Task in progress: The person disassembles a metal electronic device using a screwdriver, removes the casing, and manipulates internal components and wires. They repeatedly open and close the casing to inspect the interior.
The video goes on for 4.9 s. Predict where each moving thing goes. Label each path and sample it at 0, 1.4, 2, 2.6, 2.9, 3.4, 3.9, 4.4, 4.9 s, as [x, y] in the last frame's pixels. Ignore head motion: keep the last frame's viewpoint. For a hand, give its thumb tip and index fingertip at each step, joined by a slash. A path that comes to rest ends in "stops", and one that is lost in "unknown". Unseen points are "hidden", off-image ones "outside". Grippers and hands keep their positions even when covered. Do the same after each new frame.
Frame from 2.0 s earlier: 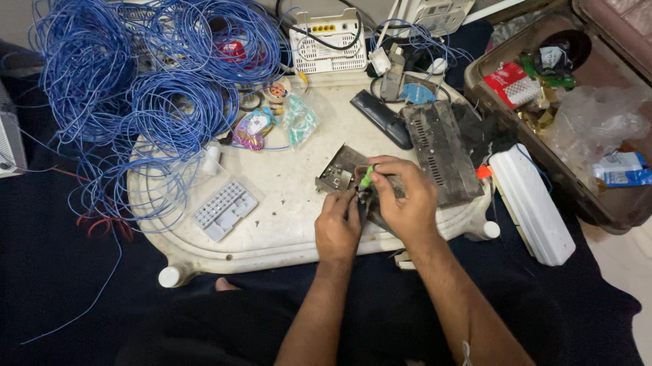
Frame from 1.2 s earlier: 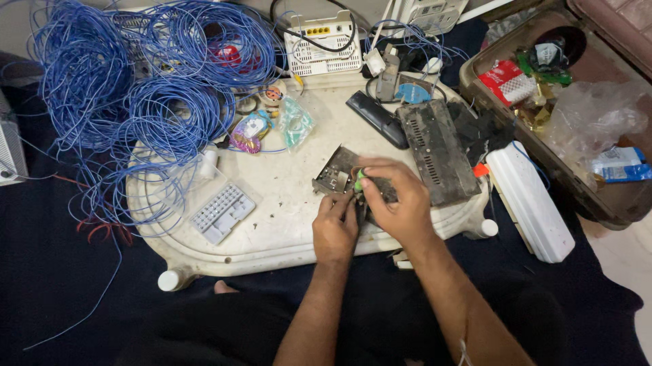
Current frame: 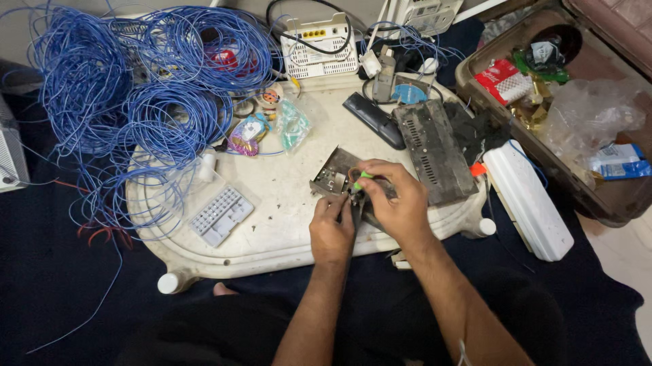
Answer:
green-handled screwdriver: [359, 185] [361, 186] [362, 179] [361, 183] [362, 184] [364, 180] [362, 186] [369, 182] [374, 181]
metal device base with circuit board: [352, 183] [359, 182] [361, 181] [361, 181] [362, 180] [363, 179] stops
right hand: [362, 179]/[370, 168] [360, 176]/[377, 168] [370, 180]/[377, 169] [366, 177]/[372, 169] [372, 182]/[380, 177] [357, 183]/[374, 175] [366, 173]/[382, 172] [371, 171]/[384, 167] [362, 180]/[372, 167]

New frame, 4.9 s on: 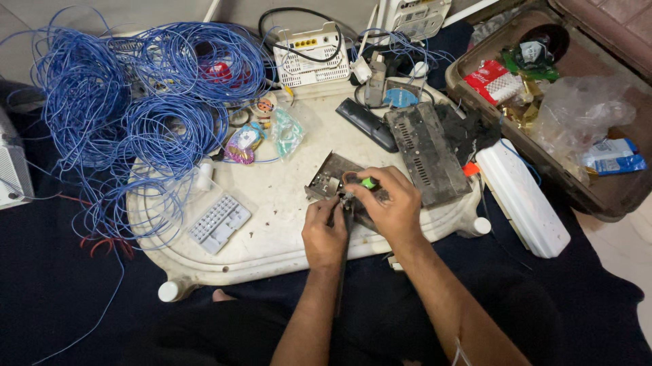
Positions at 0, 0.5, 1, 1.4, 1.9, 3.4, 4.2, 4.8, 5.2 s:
green-handled screwdriver: [365, 185] [399, 207] [367, 219] [381, 194] [388, 187] [415, 169] [391, 190] [368, 210] [358, 224]
metal device base with circuit board: [346, 184] [370, 214] [370, 214] [370, 214] [341, 201] [342, 222] [341, 223] [324, 222] [319, 227]
long black front panel with green circuit strip: [342, 259] [350, 255] [344, 245] [364, 213] [361, 202] [382, 186] stops
vented grey metal cover: [427, 155] [427, 155] [427, 155] [427, 155] [427, 155] [427, 155] [421, 151] [339, 185] [330, 197]
left hand: [339, 207]/[335, 196] [329, 203]/[320, 187] [311, 197]/[305, 186] [357, 217]/[346, 201] [354, 210]/[337, 187] [308, 223]/[301, 197] [307, 225]/[305, 198] [303, 219]/[298, 196] [301, 215]/[296, 194]
right hand: [352, 185]/[362, 172] [407, 167]/[391, 170] [342, 224]/[339, 220] [357, 189]/[360, 187] [366, 194]/[364, 181] [401, 169]/[409, 156] [404, 188]/[450, 147] [333, 233]/[375, 176] [324, 242]/[367, 189]

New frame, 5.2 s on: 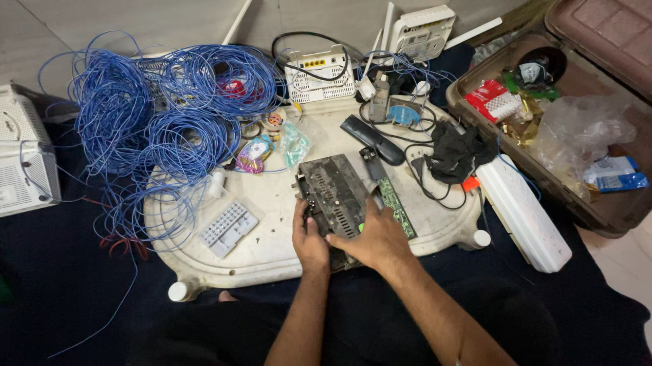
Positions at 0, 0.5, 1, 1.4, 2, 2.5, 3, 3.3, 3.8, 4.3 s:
vented grey metal cover: [337, 201] [339, 212] [337, 212] [337, 211] [335, 214] [334, 211] [333, 215] [332, 214] [338, 208] [342, 205]
left hand: [311, 220]/[307, 201] [317, 221]/[304, 203] [315, 223]/[304, 207] [318, 221]/[304, 205] [316, 224]/[302, 208] [319, 224]/[302, 207] [315, 224]/[305, 213] [318, 230]/[308, 239] [321, 224]/[316, 227] [323, 233]/[313, 230]
right hand: [330, 243]/[373, 196] [357, 217]/[366, 198] [362, 213]/[365, 198] [362, 209]/[363, 194] [356, 212]/[357, 197] [362, 210]/[363, 192] [357, 211]/[360, 195] [351, 223]/[365, 200] [351, 216]/[367, 193] [329, 236]/[366, 206]

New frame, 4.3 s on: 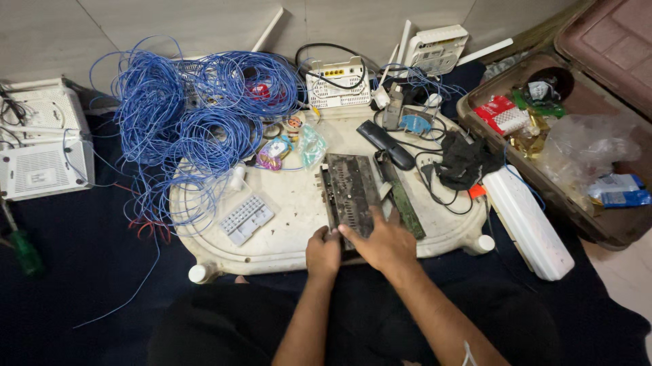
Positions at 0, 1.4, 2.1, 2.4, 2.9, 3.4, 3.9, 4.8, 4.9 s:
green-handled screwdriver: hidden [416, 269] [421, 270] [424, 267] [423, 267] [419, 267] [414, 261] [412, 253] [420, 258]
metal device base with circuit board: [336, 208] [344, 196] [346, 195] [347, 195] [346, 195] [341, 194] [337, 196] hidden hidden
vented grey metal cover: [354, 200] [362, 193] [365, 192] [367, 192] [366, 191] [360, 193] [360, 198] [355, 205] [354, 205]
left hand: [333, 230]/[324, 228] [342, 218]/[333, 203] [345, 217]/[336, 202] [344, 216]/[337, 202] [340, 214]/[334, 200] [341, 218]/[337, 201] [353, 216]/[334, 205] [354, 226]/[330, 210] [348, 223]/[328, 210]
right hand: [341, 230]/[376, 204] [353, 221]/[375, 203] [359, 222]/[379, 205] [360, 225]/[380, 206] [359, 226]/[381, 205] [352, 237]/[373, 209] [372, 212]/[390, 205] [375, 204]/[382, 195] [382, 207]/[394, 208]

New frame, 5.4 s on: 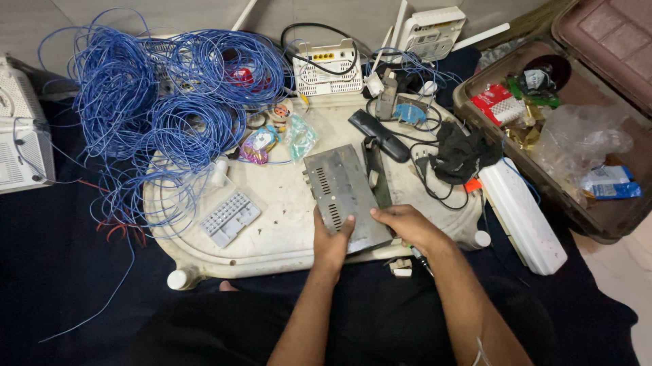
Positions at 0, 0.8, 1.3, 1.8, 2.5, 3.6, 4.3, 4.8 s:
green-handled screwdriver: [419, 255] [415, 248] [426, 252] [431, 254] [420, 248] [422, 247] [416, 247] [406, 246]
long black front panel with green circuit strip: [380, 187] [389, 188] [396, 167] [386, 181] [380, 187] [385, 186] [381, 188] [380, 189]
vented grey metal cover: [346, 199] [346, 202] [339, 198] [341, 198] [339, 202] [333, 204] [335, 204] [333, 199]
left hand: [353, 216]/[323, 201] [332, 214]/[327, 208] [315, 212]/[332, 211] [318, 211]/[335, 211] [322, 213]/[310, 215] [311, 216]/[303, 216] [312, 215]/[305, 216] [379, 247]/[358, 204]
right hand: [371, 210]/[370, 222] [387, 209]/[397, 210] [384, 186]/[391, 165] [380, 194]/[384, 171] [379, 195]/[377, 180] [385, 196]/[383, 180] [381, 200]/[380, 182] [375, 197]/[371, 190]

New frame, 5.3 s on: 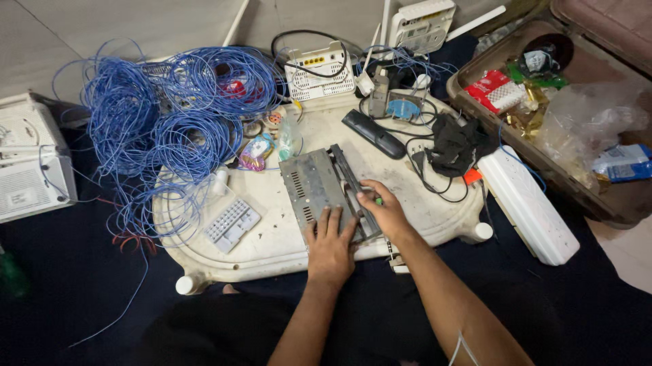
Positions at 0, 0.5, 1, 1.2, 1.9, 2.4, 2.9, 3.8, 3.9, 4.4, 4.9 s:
green-handled screwdriver: [380, 203] [395, 232] [382, 199] [378, 200] [374, 204] [376, 204] [389, 245] [382, 249] [382, 249] [374, 204] [377, 202]
long black front panel with green circuit strip: [354, 189] [365, 188] [365, 176] [358, 180] [354, 189] [355, 191] [362, 190] [357, 188] [357, 187] [357, 181] [357, 189]
vented grey metal cover: [320, 201] [321, 202] [318, 200] [315, 200] [317, 199] [319, 199] [319, 200] [321, 202] [321, 203] [304, 206] [306, 207]
left hand: [354, 247]/[355, 214] [362, 248]/[348, 219] [363, 238]/[321, 214] [358, 238]/[326, 210] [357, 237]/[331, 213] [359, 237]/[332, 214] [359, 239]/[331, 215] [310, 220]/[293, 216] [303, 220]/[292, 216] [282, 226]/[278, 220] [284, 232]/[281, 226]
right hand: [359, 197]/[359, 184] [370, 194]/[369, 183] [365, 187]/[370, 171] [359, 191]/[362, 175] [355, 199]/[358, 181] [356, 200]/[359, 183] [362, 199]/[364, 177] [356, 188]/[356, 175] [354, 191]/[359, 176] [355, 196]/[363, 179] [356, 196]/[358, 182]

